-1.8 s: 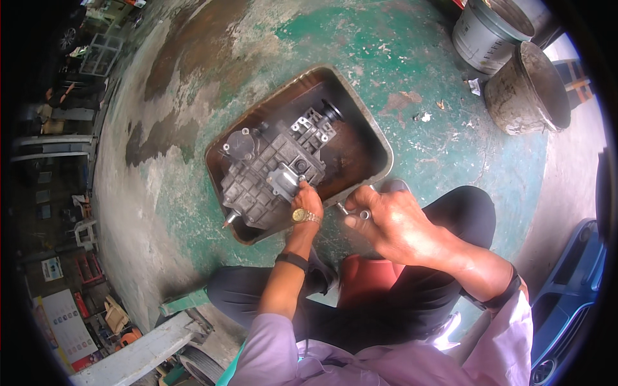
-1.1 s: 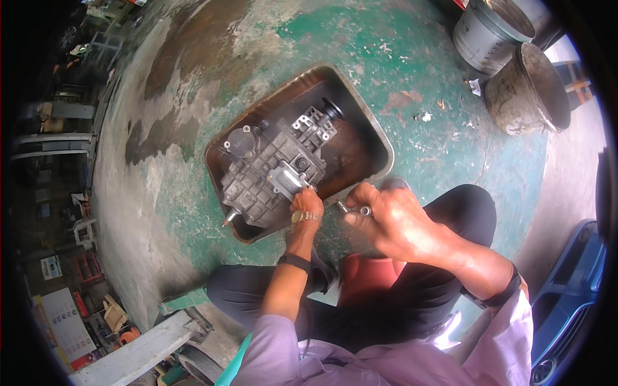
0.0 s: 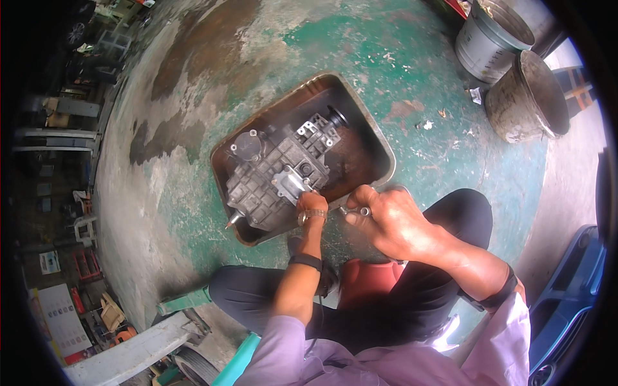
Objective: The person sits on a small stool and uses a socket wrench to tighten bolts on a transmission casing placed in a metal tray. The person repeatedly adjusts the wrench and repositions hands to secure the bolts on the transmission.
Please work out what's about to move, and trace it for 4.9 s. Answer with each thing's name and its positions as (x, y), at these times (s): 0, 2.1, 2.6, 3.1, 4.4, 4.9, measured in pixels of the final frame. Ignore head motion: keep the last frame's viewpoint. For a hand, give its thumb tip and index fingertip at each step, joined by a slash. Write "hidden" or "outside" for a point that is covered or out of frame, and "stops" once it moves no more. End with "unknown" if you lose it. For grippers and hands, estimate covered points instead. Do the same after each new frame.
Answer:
chrome ratchet socket wrench: (363, 210) (356, 195) (338, 210) (341, 212) (329, 224) (335, 217)
left hand: (314, 190)/(311, 198) (320, 190)/(341, 193) (302, 194)/(306, 198) (313, 197)/(306, 192) (302, 186)/(307, 189) (309, 188)/(310, 191)
right hand: (357, 220)/(365, 206) (379, 168)/(373, 174) (373, 206)/(358, 210) (373, 215)/(369, 217) (349, 241)/(332, 242) (361, 228)/(343, 232)

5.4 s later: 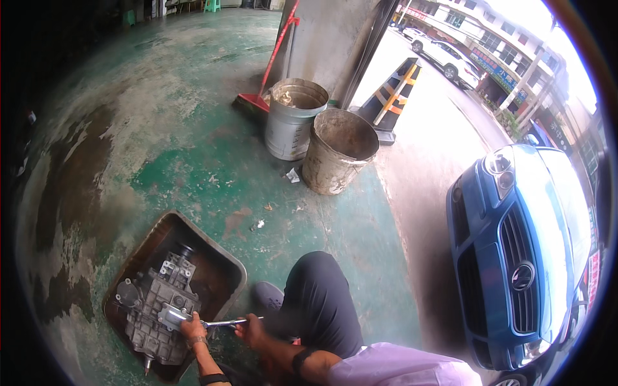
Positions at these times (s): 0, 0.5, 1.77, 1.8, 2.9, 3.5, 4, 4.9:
chrome ratchet socket wrench: (227, 322) (208, 287) (217, 339) (217, 339) (222, 323) (225, 318) (212, 259) (192, 290)
left hand: (192, 312)/(195, 322) (185, 312)/(200, 317) (231, 360)/(237, 353) (231, 361)/(237, 355) (198, 318)/(193, 316) stops
right hand: (245, 315)/(237, 318) (202, 274)/(205, 278) (226, 364)/(226, 359) (226, 365)/(226, 360) (234, 345)/(230, 343) (231, 332)/(234, 325) (226, 295)/(216, 287) (175, 282)/(174, 285)

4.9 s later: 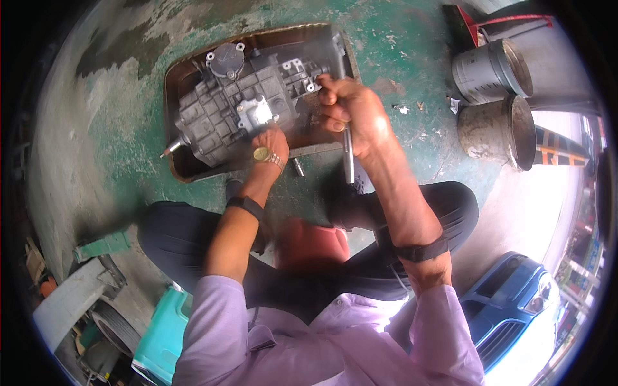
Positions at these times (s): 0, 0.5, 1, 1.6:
chrome ratchet socket wrench: (345, 108) (331, 121) (344, 105) (367, 103)
right hand: (330, 84)/(327, 85) (316, 107)/(313, 106) (327, 98)/(316, 93) (356, 88)/(341, 83)

